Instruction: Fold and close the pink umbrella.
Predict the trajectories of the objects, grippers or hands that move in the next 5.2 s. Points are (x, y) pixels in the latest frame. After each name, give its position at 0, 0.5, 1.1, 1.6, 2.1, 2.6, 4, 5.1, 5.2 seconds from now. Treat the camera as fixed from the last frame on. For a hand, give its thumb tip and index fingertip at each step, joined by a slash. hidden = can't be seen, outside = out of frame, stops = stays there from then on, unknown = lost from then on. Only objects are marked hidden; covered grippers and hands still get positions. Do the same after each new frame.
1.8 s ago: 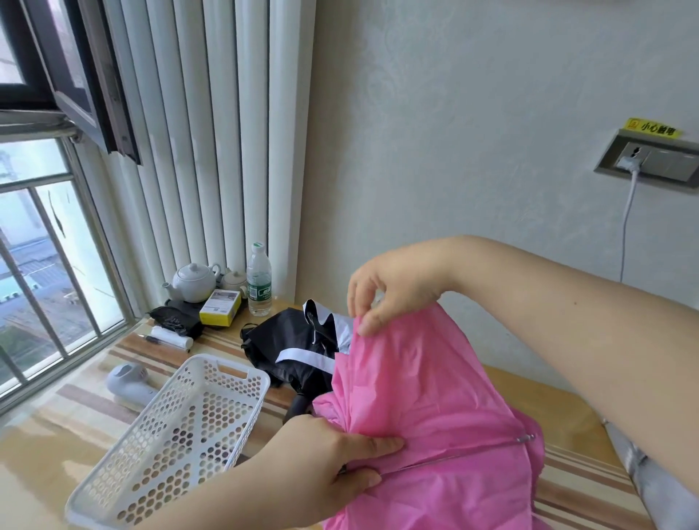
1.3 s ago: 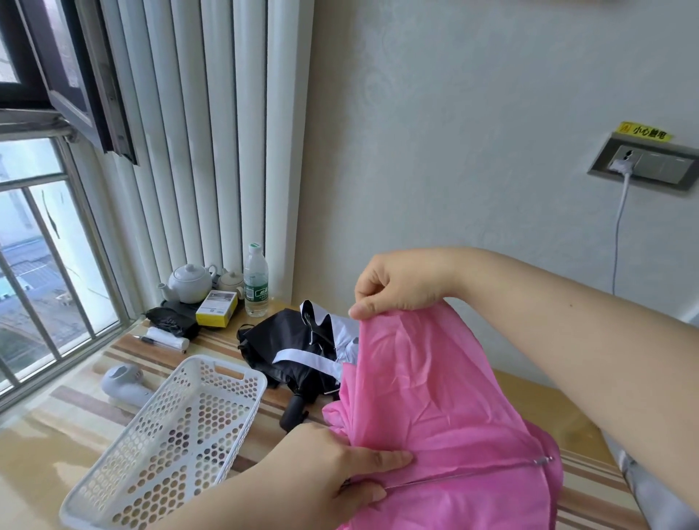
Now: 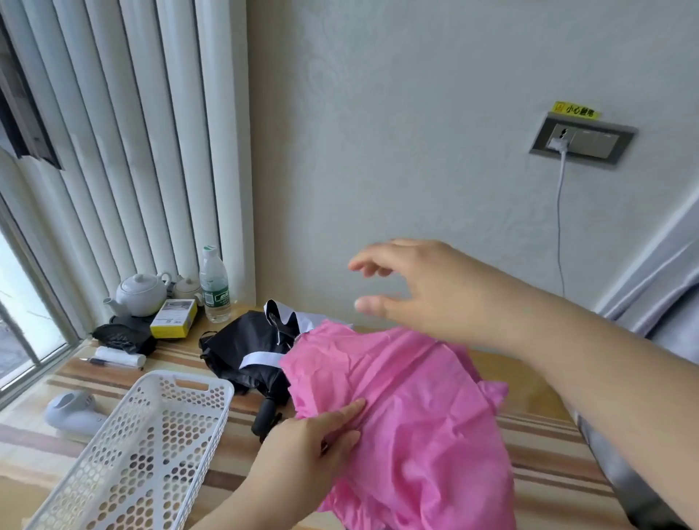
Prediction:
pink folding umbrella: (380, 364) (348, 314) (352, 310) (352, 295) (354, 263) (360, 232) (365, 251) (401, 257) (404, 259)
right hand: (353, 304)/(343, 264) (435, 344)/(429, 351) (426, 315)/(417, 303) (411, 309)/(462, 248) (463, 290)/(498, 248) (489, 290)/(480, 301) (362, 290)/(342, 263) (395, 285)/(423, 271) (396, 284)/(427, 267)

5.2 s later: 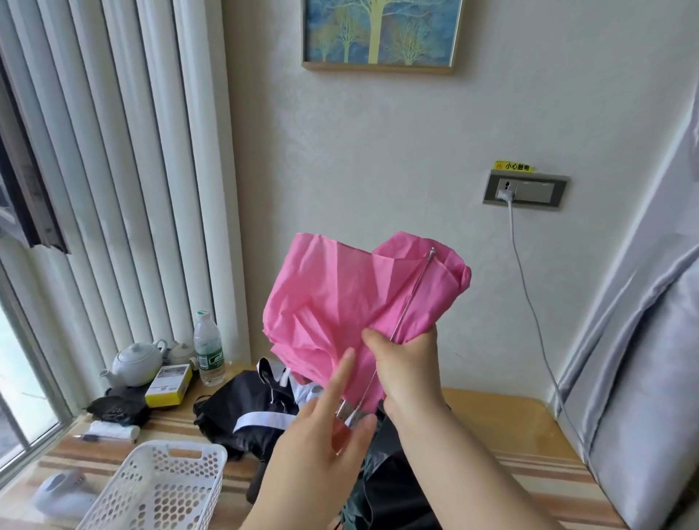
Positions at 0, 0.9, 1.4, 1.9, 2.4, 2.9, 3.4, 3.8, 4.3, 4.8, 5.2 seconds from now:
pink folding umbrella: (363, 311) (353, 299) (339, 325) (334, 299) (326, 286) (314, 280) (315, 285) (325, 282) (340, 290) (324, 298) (334, 328)
left hand: (373, 418)/(349, 346) (361, 358)/(357, 322) (340, 364)/(335, 357) (326, 352)/(315, 317) (320, 336)/(308, 305) (313, 337)/(293, 301) (317, 343)/(292, 304) (319, 341)/(297, 300) (328, 349)/(309, 309) (324, 356)/(300, 316) (333, 383)/(305, 343)
right hand: (362, 333)/(390, 315) (348, 316)/(391, 280) (399, 325)/(406, 346) (410, 323)/(416, 323) (403, 336)/(456, 278) (422, 324)/(416, 313) (405, 359)/(399, 318) (440, 333)/(419, 345) (443, 311)/(463, 355) (453, 311)/(498, 280) (390, 241)/(388, 204)

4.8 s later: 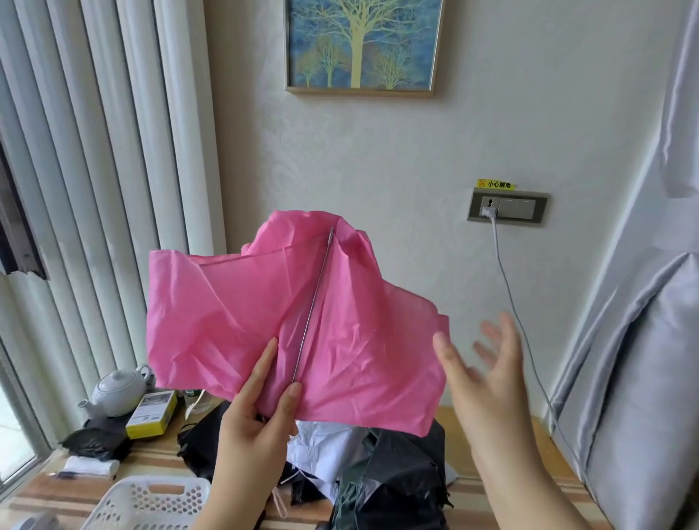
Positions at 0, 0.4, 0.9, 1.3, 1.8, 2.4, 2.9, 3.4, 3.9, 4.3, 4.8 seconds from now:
pink folding umbrella: (306, 326) (315, 357) (330, 353) (295, 341) (301, 355) (321, 341) (338, 339) (367, 334) (366, 315) (357, 329) (358, 369)
left hand: (306, 386)/(280, 345) (315, 415)/(284, 376) (310, 415)/(291, 369) (298, 383)/(275, 350) (303, 393)/(284, 361) (298, 373)/(331, 403) (311, 396)/(320, 415) (382, 438)/(320, 362) (345, 377)/(358, 367) (343, 400)/(341, 367) (343, 453)/(326, 374)
right hand: (436, 336)/(481, 302) (370, 266)/(368, 228) (414, 239)/(403, 231) (400, 380)/(379, 389) (366, 362)/(359, 376) (318, 345)/(272, 327) (321, 358)/(342, 383) (354, 348)/(381, 366) (393, 325)/(387, 339) (357, 334)/(384, 338) (394, 306)/(403, 318)

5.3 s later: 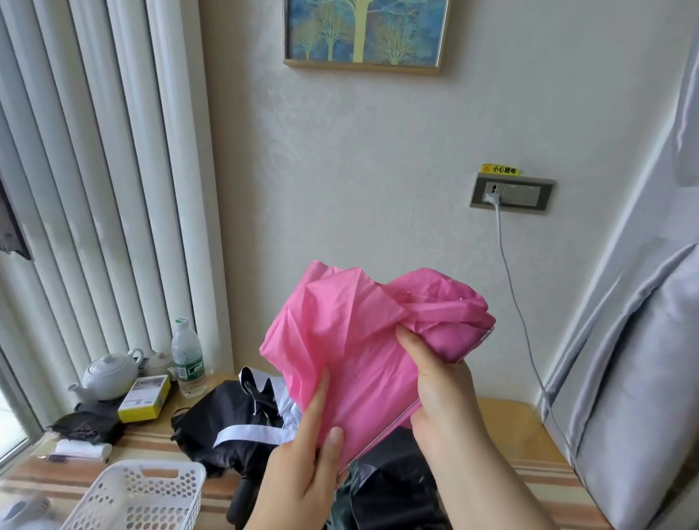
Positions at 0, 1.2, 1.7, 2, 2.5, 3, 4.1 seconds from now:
pink folding umbrella: (366, 355) (382, 368) (338, 419) (332, 433) (350, 457) (337, 437) (356, 425)
left hand: (342, 435)/(328, 376) (340, 426)/(358, 350) (275, 440)/(311, 376) (275, 438)/(314, 387) (306, 438)/(340, 424) (272, 440)/(316, 389) (313, 477)/(317, 395)
right hand: (386, 331)/(398, 330) (370, 347)/(381, 363) (378, 368)/(388, 322) (361, 342)/(405, 378) (366, 358)/(322, 371) (385, 335)/(364, 332) (396, 362)/(358, 353)

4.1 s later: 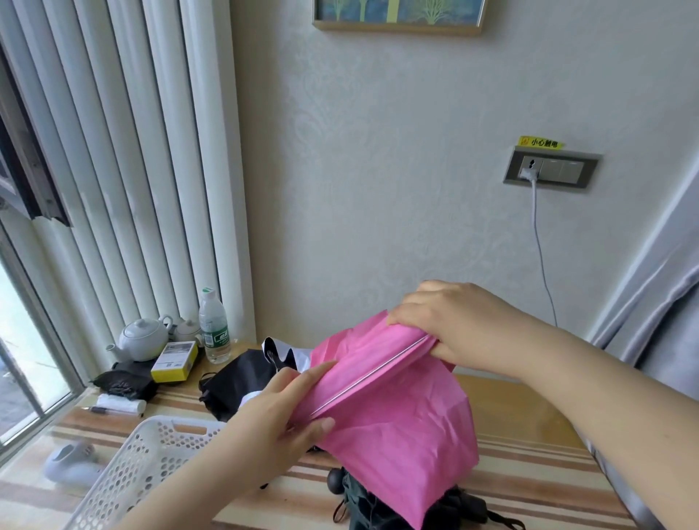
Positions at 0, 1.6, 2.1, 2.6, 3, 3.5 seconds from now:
pink folding umbrella: (382, 393) (372, 377) (377, 376) (365, 377) stops
left hand: (340, 438)/(345, 362) (319, 465)/(331, 368) unknown
right hand: (423, 335)/(384, 325) (408, 324)/(414, 321) (398, 329)/(407, 290) (405, 288)/(396, 298) (395, 331)/(370, 289) (404, 321)/(388, 272)

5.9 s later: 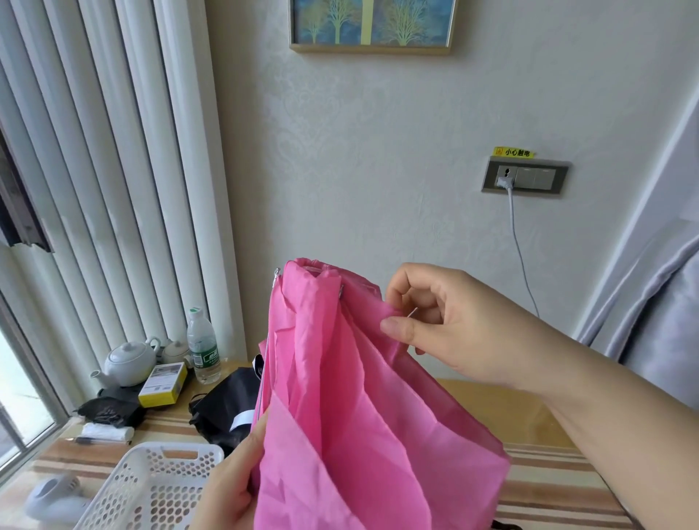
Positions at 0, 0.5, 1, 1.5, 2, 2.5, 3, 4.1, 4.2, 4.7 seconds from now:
pink folding umbrella: (349, 399) (347, 395) (355, 403) (352, 394) (353, 393) (343, 396) (331, 392) (354, 415) (356, 415) (360, 428)
right hand: (372, 323)/(384, 321) (359, 311)/(395, 333) (331, 377)/(388, 243) (387, 331)/(395, 259) (393, 326)/(394, 317) (395, 325)/(404, 329) (422, 304)/(414, 301) (370, 384)/(358, 322) (365, 377)/(357, 327) (338, 413)/(344, 347)

